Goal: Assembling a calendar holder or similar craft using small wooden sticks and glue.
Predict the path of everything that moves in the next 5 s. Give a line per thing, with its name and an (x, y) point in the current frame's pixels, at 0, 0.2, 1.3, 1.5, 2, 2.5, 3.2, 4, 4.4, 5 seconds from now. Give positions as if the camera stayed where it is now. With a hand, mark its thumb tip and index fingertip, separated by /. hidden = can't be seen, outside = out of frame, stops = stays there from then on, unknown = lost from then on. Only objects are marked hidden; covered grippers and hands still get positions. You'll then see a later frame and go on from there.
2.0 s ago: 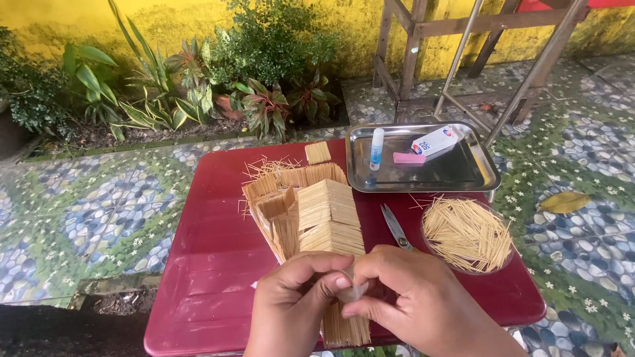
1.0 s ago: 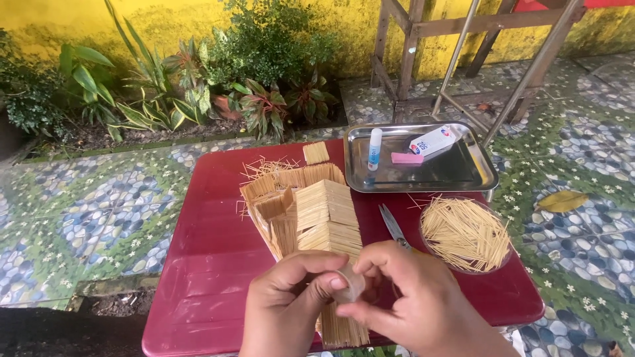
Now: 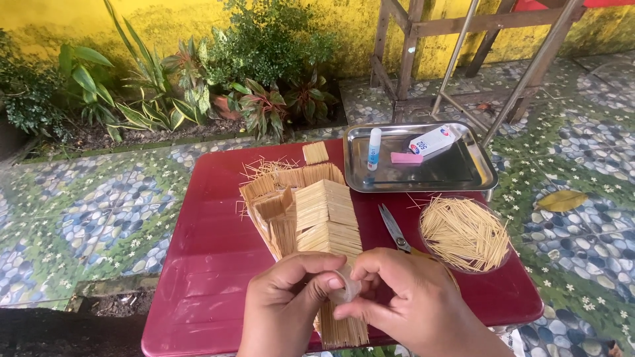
roll of clear tape: (345, 287) (344, 286) (346, 286) (345, 284) (345, 285) (346, 285) (345, 285) (344, 284) (342, 266) (354, 256)
left hand: (339, 276)/(340, 263) (338, 279)/(340, 264) (341, 277)/(341, 265) (341, 277)/(340, 264) (340, 277)/(340, 266) (341, 278)/(341, 266) (341, 278)/(340, 265) (338, 276)/(340, 265) (329, 266)/(324, 260) (342, 271)/(338, 275)
right hand: (334, 314)/(357, 284) (334, 312)/(361, 296) (335, 314)/(358, 284) (330, 312)/(370, 302) (334, 313)/(357, 285) (336, 313)/(360, 281) (333, 312)/(357, 283) (332, 309)/(355, 290) (334, 297)/(350, 258) (359, 261)/(362, 248)

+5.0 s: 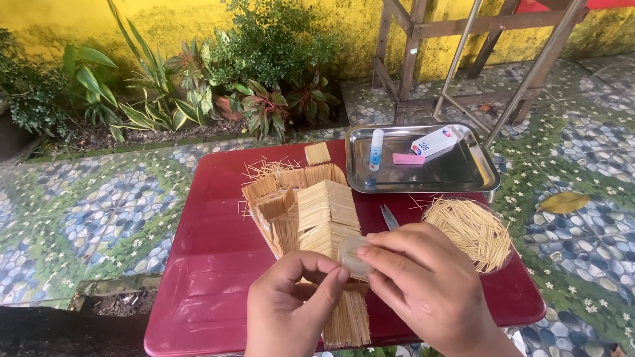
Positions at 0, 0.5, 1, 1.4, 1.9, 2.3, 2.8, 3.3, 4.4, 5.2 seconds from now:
roll of clear tape: (355, 257) (350, 261) (350, 270) (352, 273) (360, 267) (362, 271) (382, 263) (412, 248) (450, 286) (431, 266)
gold-handled scissors: (391, 220) (391, 220) (391, 220) (391, 220) (391, 220) (391, 220) (391, 220) (391, 220) (434, 249) (521, 252)
strip of clear tape: hidden hidden hidden hidden hidden hidden (351, 264) (352, 250) (416, 254) (405, 238)
left hand: (343, 272)/(339, 276) (338, 275)/(335, 286) (336, 280)/(330, 292) (338, 282)/(332, 292) (334, 267)/(334, 271) (343, 273)/(340, 284) (337, 269)/(333, 287) (308, 258)/(306, 277) (405, 236)/(389, 245) (396, 215)/(386, 222)
right hand: (361, 262)/(363, 249) (357, 267)/(358, 255) (340, 283)/(350, 264) (347, 278)/(354, 259) (354, 270)/(360, 257) (355, 269)/(361, 264) (378, 271)/(386, 259) (413, 256)/(414, 251) (409, 288)/(429, 286) (494, 273)/(492, 263)

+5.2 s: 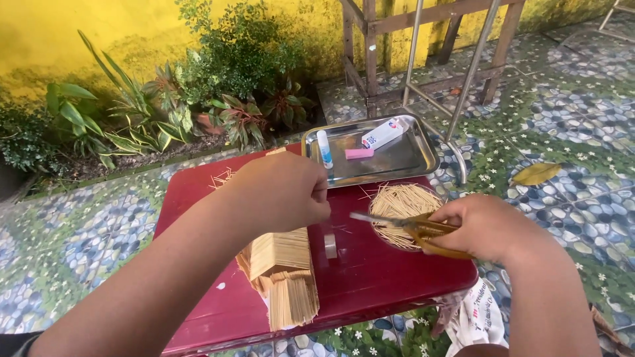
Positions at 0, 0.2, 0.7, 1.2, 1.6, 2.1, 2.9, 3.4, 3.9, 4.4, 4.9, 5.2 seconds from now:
roll of clear tape: (330, 246) (335, 244) (336, 243) (333, 239) (343, 216) (339, 201) (330, 205) stops
gold-handled scissors: (409, 225) (407, 234) (397, 231) (386, 231) (390, 219) (382, 215) (364, 224) (356, 226) (359, 226) stops
strip of clear tape: (327, 226) (328, 223) (329, 222) (328, 216) hidden hidden hidden (334, 230) (340, 227) (341, 225) (324, 223) (325, 220)
left hand: (317, 207)/(310, 214) (317, 201)/(310, 208) (321, 199)/(313, 206) (323, 196)/(310, 203) (317, 189)/(302, 193) (300, 195)/(289, 207) (312, 226)/(303, 234) (315, 220)/(294, 236) (322, 215)/(301, 236) (328, 212)/(302, 235) (306, 204)/(278, 220) (298, 203)/(264, 214)
right hand: (420, 247)/(424, 239) (424, 259)/(422, 241) (414, 257)/(411, 220) (395, 260)/(402, 235) (389, 253)/(408, 232) (378, 237)/(402, 236) (362, 242)/(380, 266) (351, 256)/(374, 259) (358, 258)/(372, 257) (370, 227)/(357, 241) (351, 236)/(340, 238) (347, 235)/(349, 240)

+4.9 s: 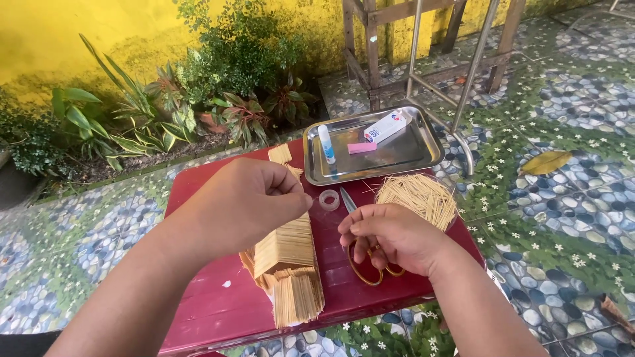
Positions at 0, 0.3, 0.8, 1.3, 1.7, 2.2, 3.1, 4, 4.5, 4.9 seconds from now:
strip of clear tape: (324, 218) (326, 216) (325, 218) (317, 230) (319, 238) (322, 242) stops
left hand: (305, 200)/(277, 216) (297, 199)/(262, 211) (291, 205)/(265, 221) (283, 233)/(278, 242) (287, 234)/(283, 253) (289, 239)/(283, 258) (281, 242)/(279, 260) (281, 244)/(280, 258) (282, 245)/(277, 257) (279, 245)/(274, 260)
right hand: (353, 231)/(342, 233) (349, 230)/(351, 235) (352, 227)/(354, 235) (352, 234)/(357, 242) (348, 237)/(359, 248) (350, 239)/(361, 250) (349, 242)/(358, 252) stops

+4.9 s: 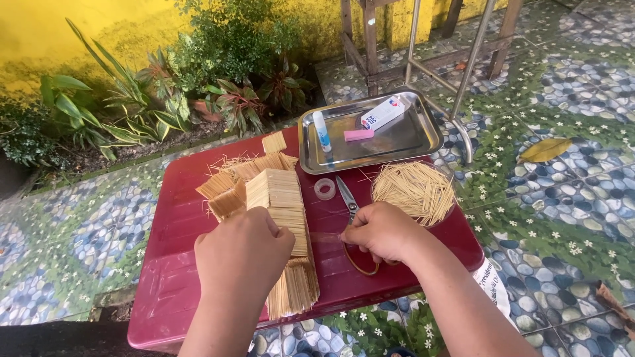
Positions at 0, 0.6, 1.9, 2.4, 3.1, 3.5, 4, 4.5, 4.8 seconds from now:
left hand: (272, 236)/(267, 251) (277, 231)/(261, 225) (330, 281)/(313, 232) (343, 292)/(317, 238) (347, 290)/(315, 237) (348, 284)/(317, 237) (348, 294)/(325, 243) (325, 303)/(317, 271) (316, 302)/(312, 275)
right hand: (342, 235)/(350, 244) (343, 235)/(350, 244) (338, 241)/(346, 250) (334, 242)/(343, 250) (333, 242)/(340, 253) (333, 243)/(341, 254) stops

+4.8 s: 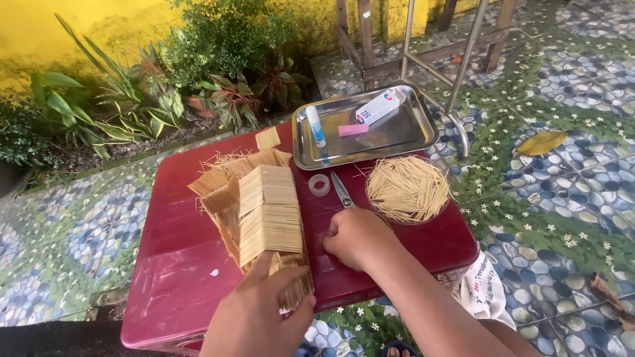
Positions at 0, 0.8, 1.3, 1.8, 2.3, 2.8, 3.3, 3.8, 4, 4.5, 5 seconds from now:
left hand: (312, 297)/(307, 270) (295, 298)/(306, 264) (295, 297)/(308, 264) (295, 299)/(309, 266) (297, 299)/(309, 265) (292, 299)/(309, 267) (292, 301)/(305, 285) (293, 303)/(292, 304) (293, 303)/(290, 302) (291, 304)/(302, 290) (292, 301)/(306, 283)
right hand: (326, 242)/(336, 249) (323, 244)/(334, 252) (319, 244)/(327, 253) (314, 244)/(324, 253) (312, 245)/(325, 252) (318, 259)/(310, 267) (321, 282)/(317, 282) (318, 284)/(315, 281) (321, 282)/(302, 271) (324, 281)/(292, 243) (320, 276)/(288, 241)

